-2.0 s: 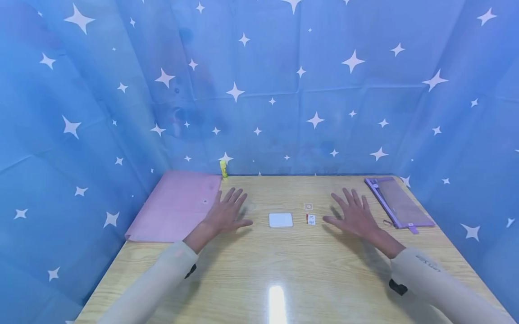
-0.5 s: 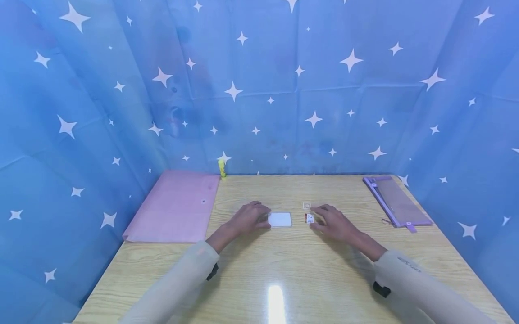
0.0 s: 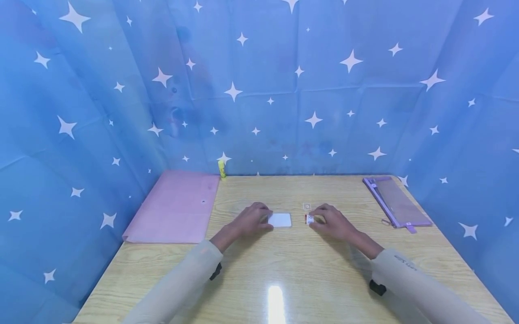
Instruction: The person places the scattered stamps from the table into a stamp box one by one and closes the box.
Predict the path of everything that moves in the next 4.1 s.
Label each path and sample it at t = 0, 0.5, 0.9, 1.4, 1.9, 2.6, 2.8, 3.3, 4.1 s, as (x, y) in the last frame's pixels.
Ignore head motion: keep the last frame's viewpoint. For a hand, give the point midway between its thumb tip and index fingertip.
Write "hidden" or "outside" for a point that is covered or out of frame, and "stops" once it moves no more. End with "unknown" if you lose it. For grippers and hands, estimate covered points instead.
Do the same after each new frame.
white-topped stamp with red edge: (310, 220) (309, 220) (310, 220) (311, 219) (311, 219) (310, 219) (310, 218) (311, 216) (300, 214)

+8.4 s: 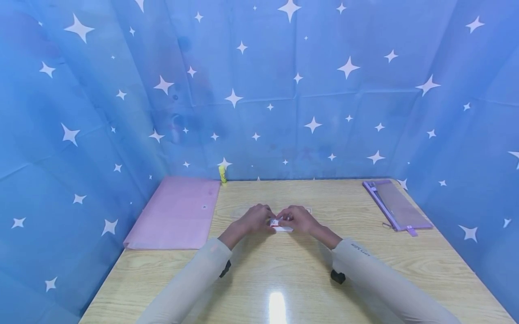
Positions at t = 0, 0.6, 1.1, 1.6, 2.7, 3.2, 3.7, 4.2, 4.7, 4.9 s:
right hand: (284, 222) (284, 222) (284, 222) (287, 219) (311, 205) (315, 209) stops

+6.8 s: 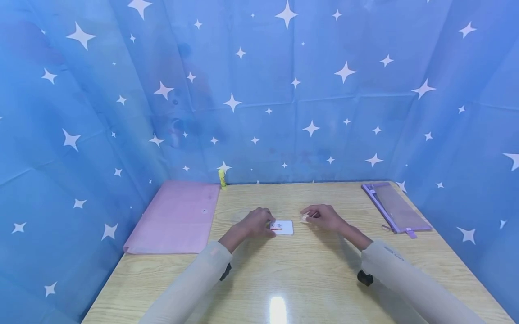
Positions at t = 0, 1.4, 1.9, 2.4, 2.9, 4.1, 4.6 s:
small wooden stamp: (305, 219) (288, 225) stops
right hand: (311, 217) (295, 224) (295, 224) (295, 225) (295, 225) (297, 221) (295, 218)

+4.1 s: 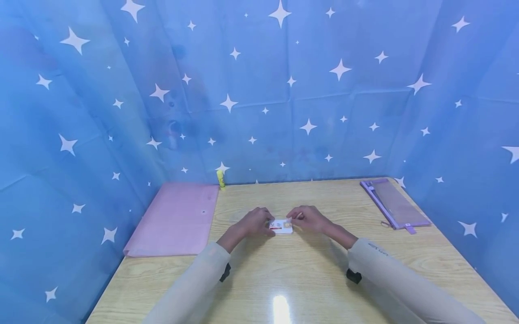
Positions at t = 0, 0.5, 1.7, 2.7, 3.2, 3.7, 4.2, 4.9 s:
clear plastic box lid: (240, 217) (240, 217) (240, 217) (241, 216) (241, 219) (245, 219) (264, 215) (279, 220)
left hand: (281, 228) (279, 226) (249, 219) (245, 220) (241, 229) (249, 222) (264, 217) (279, 220)
right hand: (296, 220) (293, 216) (265, 212) (256, 217) (256, 221) (260, 219) (276, 215) (291, 218)

